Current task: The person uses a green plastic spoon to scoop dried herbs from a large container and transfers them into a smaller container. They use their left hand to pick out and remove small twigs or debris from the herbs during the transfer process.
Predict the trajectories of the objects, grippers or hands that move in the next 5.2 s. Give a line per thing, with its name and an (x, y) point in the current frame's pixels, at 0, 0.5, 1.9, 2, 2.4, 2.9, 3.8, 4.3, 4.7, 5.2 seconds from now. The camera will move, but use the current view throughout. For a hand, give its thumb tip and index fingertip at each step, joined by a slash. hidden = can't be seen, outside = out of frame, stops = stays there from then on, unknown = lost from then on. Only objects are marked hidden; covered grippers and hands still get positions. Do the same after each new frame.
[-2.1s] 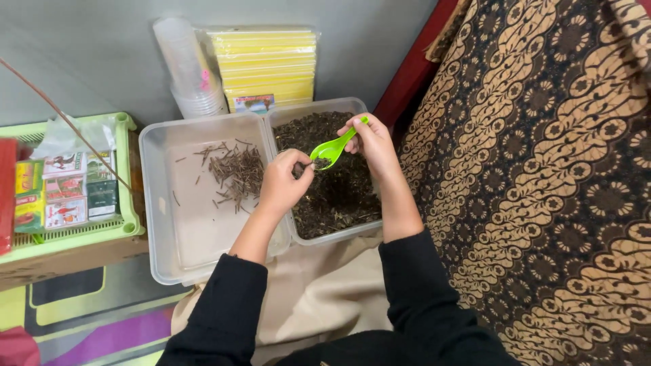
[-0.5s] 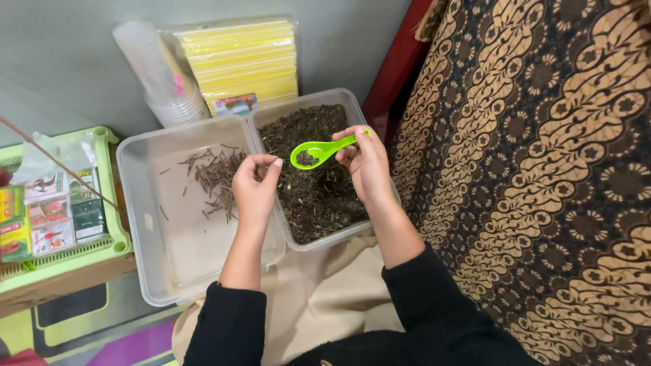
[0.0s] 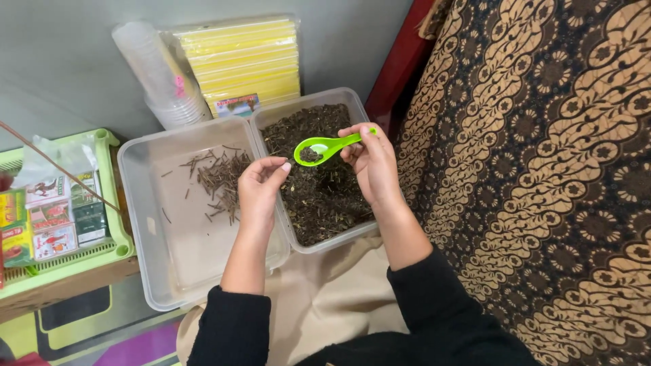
left hand: (289, 166)/(284, 159) (264, 159)/(255, 153) (293, 169)/(290, 170) (264, 156)/(269, 157) (224, 157)/(209, 157) (251, 149)/(256, 138) (307, 172)/(292, 169) (278, 167)/(274, 163) (234, 157)/(227, 151) (266, 151)/(262, 145)
right hand: (365, 128)/(355, 130) (362, 129)/(351, 132) (344, 131)/(329, 135) (341, 137)/(329, 134) (347, 137)/(336, 131) (345, 133)/(336, 136) (351, 128)/(339, 133) (348, 132)/(336, 134) (339, 135)/(332, 127) (344, 128)/(334, 123)

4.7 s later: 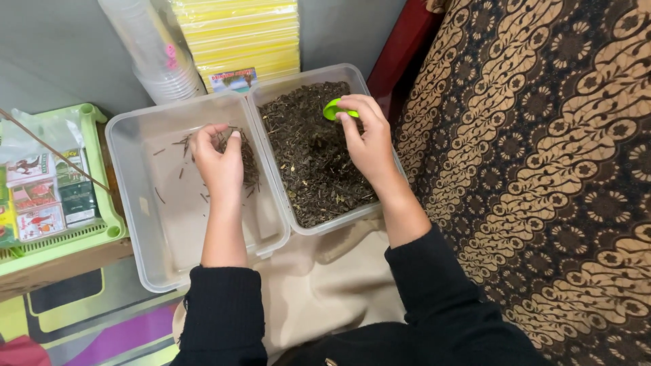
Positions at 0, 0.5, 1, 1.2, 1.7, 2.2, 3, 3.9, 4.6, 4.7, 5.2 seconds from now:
green plastic spoon: (337, 110) (332, 114) (356, 111) (373, 128) (385, 138) (359, 127) (338, 137) (332, 141) (326, 152) stops
left hand: (231, 134)/(223, 127) (265, 127)/(262, 121) (297, 140)/(291, 135) (309, 150)/(302, 139) (309, 142)/(299, 137) (307, 132)/(307, 126) (316, 146)/(316, 143) (313, 150)/(312, 146) (272, 123)/(276, 125) (251, 120)/(254, 119) (209, 132)/(210, 132)
right hand: (344, 110)/(337, 101) (349, 103)/(339, 99) (361, 97)/(353, 95) (370, 109)/(364, 110) (371, 109)/(365, 118) (369, 94)/(356, 100) (339, 106)/(334, 107) (335, 123)/(328, 116) (328, 140)/(325, 132) (326, 142)/(323, 135) (321, 142)/(317, 138)

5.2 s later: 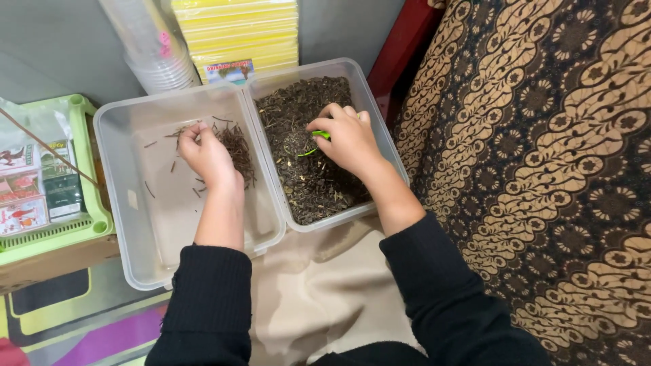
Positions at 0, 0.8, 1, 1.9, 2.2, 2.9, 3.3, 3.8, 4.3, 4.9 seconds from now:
left hand: (201, 127)/(202, 127) (307, 155)/(301, 139) (305, 152)/(301, 138) (238, 114)/(241, 118) (202, 124)/(179, 130) (286, 126)/(284, 114) (298, 128)/(297, 134) (205, 124)/(180, 134) (231, 120)/(205, 116) (310, 136)/(308, 129)
right hand: (317, 139)/(312, 135) (316, 143)/(314, 139) (316, 145)/(315, 141) (321, 136)/(318, 128) (310, 137)/(307, 134) (313, 118)/(312, 110) (311, 121)/(311, 112) (325, 133)/(325, 128) (320, 132)/(322, 131) (313, 122)/(317, 124)

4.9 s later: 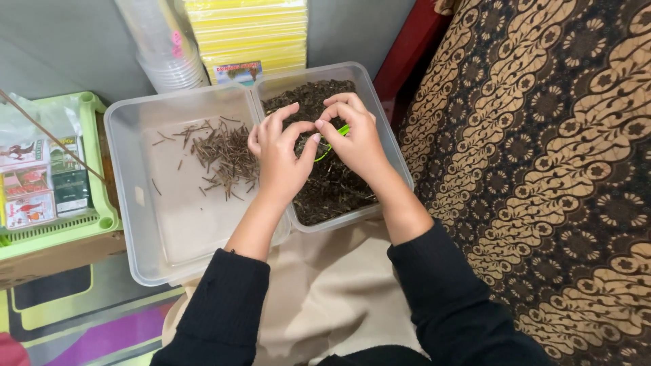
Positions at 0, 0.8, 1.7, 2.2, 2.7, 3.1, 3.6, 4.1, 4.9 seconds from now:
left hand: (317, 137)/(314, 130) (217, 123)/(212, 120) (305, 143)/(302, 129) (312, 162)/(313, 149) (311, 156)/(312, 148) (315, 141)/(315, 142) (235, 119)/(235, 116) (234, 120)/(221, 115) (316, 143)/(313, 139)
right hand: (320, 123)/(324, 125) (348, 127)/(340, 124) (338, 148)/(330, 143) (337, 149)/(333, 147) (334, 146)/(334, 144) (324, 144)/(325, 141) (338, 136)/(337, 131) (336, 151)/(330, 144) (319, 127)/(315, 128)

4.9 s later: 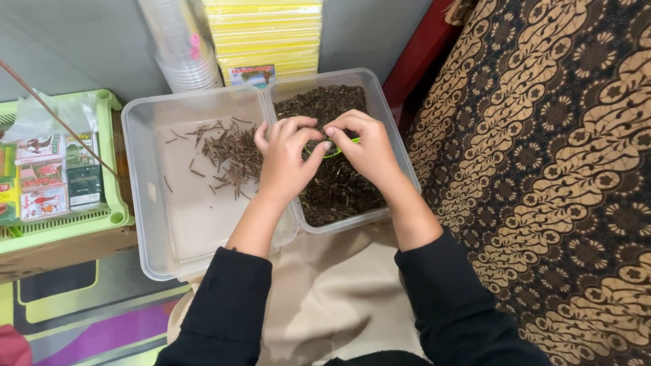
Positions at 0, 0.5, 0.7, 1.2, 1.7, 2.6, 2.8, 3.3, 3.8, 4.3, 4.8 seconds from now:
left hand: (325, 145)/(322, 141) (251, 116)/(248, 121) (213, 119)/(182, 121) (266, 119)/(255, 110) (280, 122)/(272, 114) (322, 146)/(324, 142) (317, 146)/(318, 145) (301, 135)/(304, 135) (224, 117)/(214, 112) (226, 118)/(197, 110) (302, 141)/(296, 117)
right hand: (329, 130)/(325, 130) (331, 154)/(330, 145) (335, 156)/(329, 149) (342, 131)/(337, 127) (337, 157)/(336, 153) (334, 144)/(332, 141) (330, 146)/(329, 144) (325, 146)/(323, 143) (338, 144)/(338, 130) (332, 150)/(333, 132) (353, 141)/(352, 126)

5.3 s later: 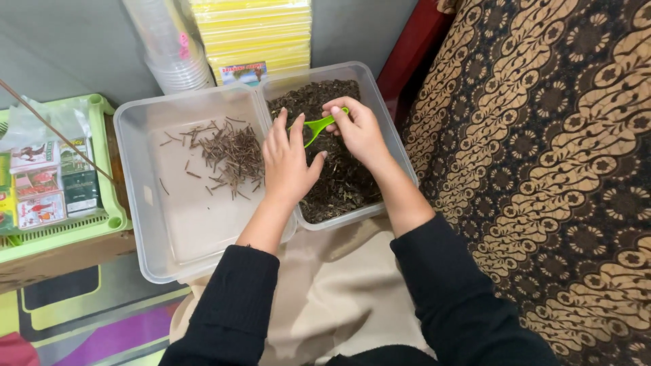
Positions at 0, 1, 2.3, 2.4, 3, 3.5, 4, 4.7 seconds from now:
green plastic spoon: (321, 124) (315, 76) (322, 106) (327, 103) (327, 106) (326, 103) (333, 93) (337, 93)
left hand: (323, 155)/(301, 116) (285, 149)/(265, 117) (288, 129)/(283, 111) (286, 126)/(286, 109) (307, 132)/(295, 121) (298, 134)/(297, 117) (301, 132)/(302, 125) (258, 113)/(256, 106)
right hand: (334, 107)/(325, 106) (327, 69)/(322, 61) (333, 84)/(331, 81) (338, 77)/(335, 78) (340, 65)/(334, 82) (341, 65)/(334, 80) (356, 62)/(346, 73) (361, 57)/(349, 70)

